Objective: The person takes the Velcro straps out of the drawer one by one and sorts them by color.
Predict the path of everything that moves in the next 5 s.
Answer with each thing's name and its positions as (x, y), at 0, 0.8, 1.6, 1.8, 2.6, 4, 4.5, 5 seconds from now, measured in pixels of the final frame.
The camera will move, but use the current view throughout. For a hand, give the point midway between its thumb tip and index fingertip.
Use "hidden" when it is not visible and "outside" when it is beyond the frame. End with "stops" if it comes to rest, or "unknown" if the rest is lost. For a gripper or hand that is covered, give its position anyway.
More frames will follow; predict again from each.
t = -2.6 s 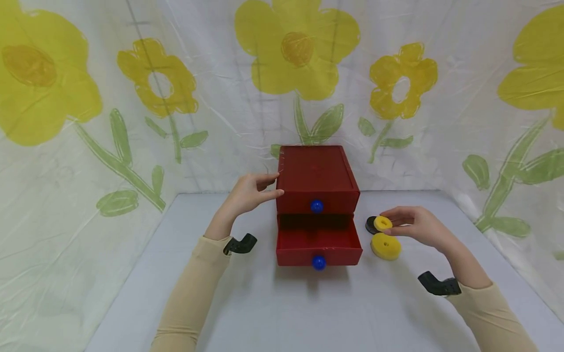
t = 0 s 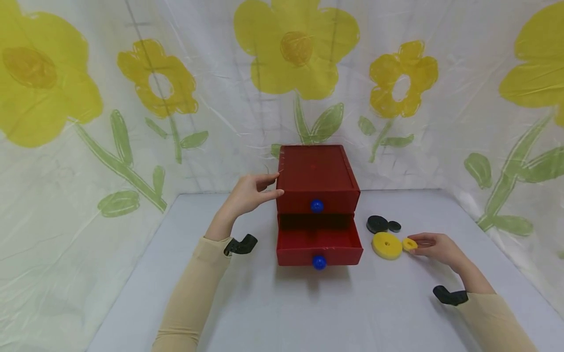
right hand: (405, 246) (403, 245) (403, 243) (405, 242) (400, 234) (330, 267) (318, 273) (316, 268)

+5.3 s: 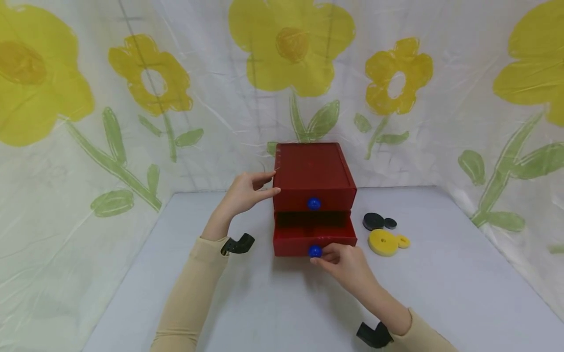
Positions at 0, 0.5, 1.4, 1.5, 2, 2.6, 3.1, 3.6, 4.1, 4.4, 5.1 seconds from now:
red drawer with blue knob: (315, 237) (313, 230) (313, 220) stops
right hand: (312, 261) (310, 251) (309, 234) (309, 233) (309, 230) (310, 229) (310, 232) (313, 243) (309, 246) stops

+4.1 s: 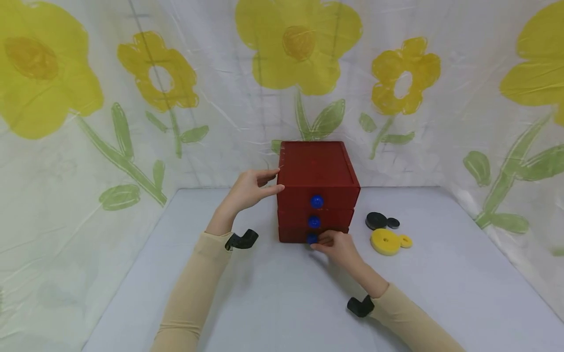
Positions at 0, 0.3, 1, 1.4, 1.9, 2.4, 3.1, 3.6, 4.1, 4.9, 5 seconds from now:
red drawer with blue knob: (314, 235) (313, 235) (314, 234) (313, 236) (314, 239) (315, 243) (315, 248) (315, 252) stops
right hand: (311, 245) (309, 247) (308, 246) (308, 248) (309, 254) (309, 260) (311, 269) (313, 273) (313, 277) stops

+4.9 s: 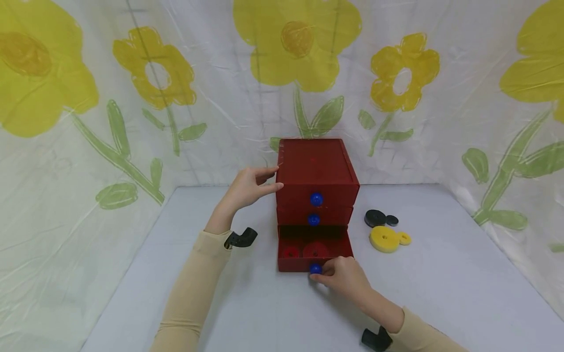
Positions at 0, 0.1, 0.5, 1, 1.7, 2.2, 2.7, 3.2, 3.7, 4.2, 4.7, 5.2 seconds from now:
large red Velcro roll: (316, 250) (316, 250) (316, 250) (316, 250) (316, 250) (316, 250) (315, 250) (312, 250) (312, 248) (320, 243) (336, 236) (354, 233)
right hand: (312, 277) (312, 277) (319, 271) (327, 249) (321, 246) (315, 249) (310, 251) (309, 251) (309, 248) (317, 244) (333, 237) (353, 234)

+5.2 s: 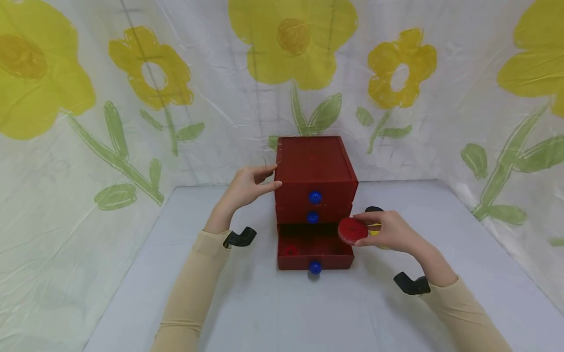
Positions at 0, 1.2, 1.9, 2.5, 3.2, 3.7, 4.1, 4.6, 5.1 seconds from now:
large red Velcro roll: (352, 231) (381, 250) (390, 258) stops
right hand: (352, 232) (381, 250) (389, 257) (390, 259) (392, 259) (390, 244) (376, 236) (351, 235) (329, 236)

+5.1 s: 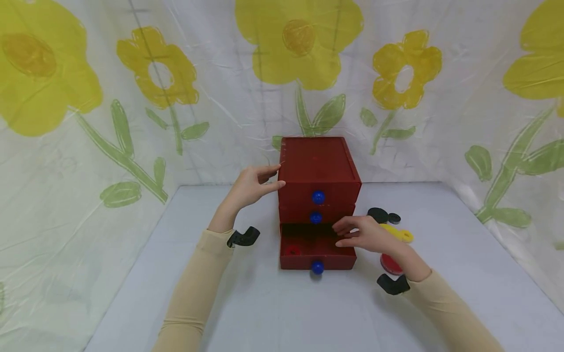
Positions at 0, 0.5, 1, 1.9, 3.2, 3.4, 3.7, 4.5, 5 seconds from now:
small red Velcro roll: (293, 250) (293, 250) (293, 250) (293, 250) (304, 247) (308, 245) (314, 243) (336, 237) (352, 235)
right hand: (332, 237) (312, 241) (299, 248) (292, 251) (302, 247) (306, 246) (312, 245) (334, 239) (350, 238)

